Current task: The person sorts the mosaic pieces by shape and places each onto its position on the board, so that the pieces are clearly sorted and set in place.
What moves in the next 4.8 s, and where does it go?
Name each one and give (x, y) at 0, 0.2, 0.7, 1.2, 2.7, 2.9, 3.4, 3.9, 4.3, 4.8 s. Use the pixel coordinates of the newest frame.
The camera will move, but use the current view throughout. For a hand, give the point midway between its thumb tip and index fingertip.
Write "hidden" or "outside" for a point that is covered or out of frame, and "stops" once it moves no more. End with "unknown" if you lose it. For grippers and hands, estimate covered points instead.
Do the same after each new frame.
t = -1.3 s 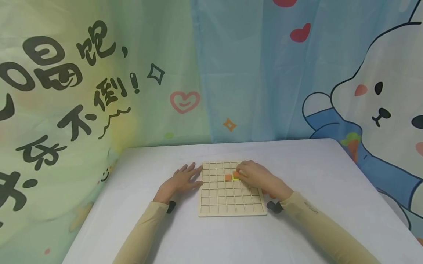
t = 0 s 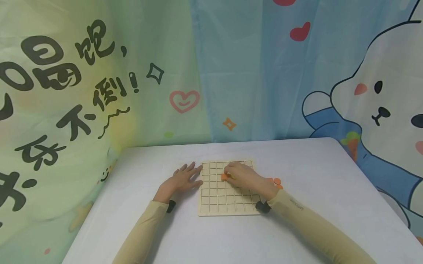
right hand: (231, 177) (229, 177) (229, 176) (229, 177) (252, 172) (260, 173) (273, 179) (275, 185) (273, 183) (273, 176)

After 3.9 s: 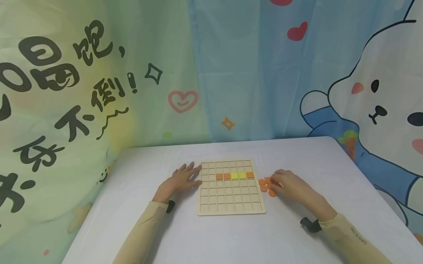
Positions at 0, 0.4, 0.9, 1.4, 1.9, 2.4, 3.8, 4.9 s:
orange square tile: (268, 180) (267, 179) (266, 173) (266, 173) (265, 170) (260, 169) (242, 172) (228, 174)
right hand: (274, 184) (272, 182) (272, 175) (270, 171) (269, 170) (265, 169) (247, 172) (234, 174)

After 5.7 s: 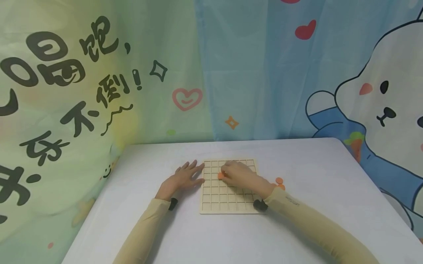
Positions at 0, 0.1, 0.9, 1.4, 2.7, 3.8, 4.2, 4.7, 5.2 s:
right hand: (229, 176) (228, 176) (223, 175) (223, 175) (222, 171) (276, 174) (281, 180) (280, 175) (278, 174)

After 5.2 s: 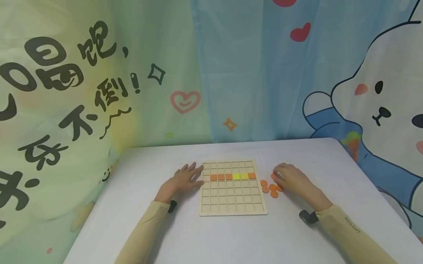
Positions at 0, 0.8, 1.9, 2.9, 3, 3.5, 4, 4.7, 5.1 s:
orange round tile: (274, 175) (271, 174) (257, 173) (248, 174) (248, 174) (252, 179) (253, 181) stops
right hand: (277, 175) (273, 173) (260, 172) (251, 173) (251, 173) (256, 180) (255, 181) (262, 178) (269, 183)

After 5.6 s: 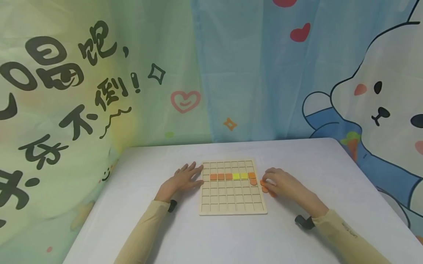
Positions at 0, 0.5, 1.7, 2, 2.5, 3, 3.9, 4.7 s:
orange round tile: (263, 183) (264, 182) (264, 175) (264, 175) (264, 175) (264, 175) (254, 177) (247, 181)
right hand: (267, 183) (266, 183) (267, 175) (267, 175) (267, 174) (266, 174) (257, 177) (251, 181)

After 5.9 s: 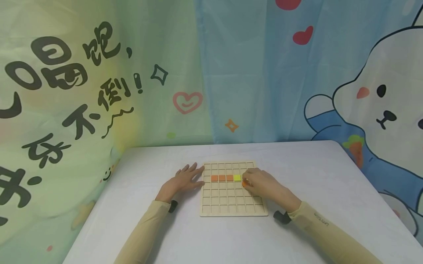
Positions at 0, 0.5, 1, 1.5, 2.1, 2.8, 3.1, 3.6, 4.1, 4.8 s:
orange round tile: hidden hidden hidden hidden (266, 190) (265, 188) (266, 188) (263, 186) (255, 183) (245, 182)
right hand: (249, 184) (253, 184) (259, 181) (266, 185) (268, 189) (267, 187) (267, 186) (265, 184) (258, 183) (250, 183)

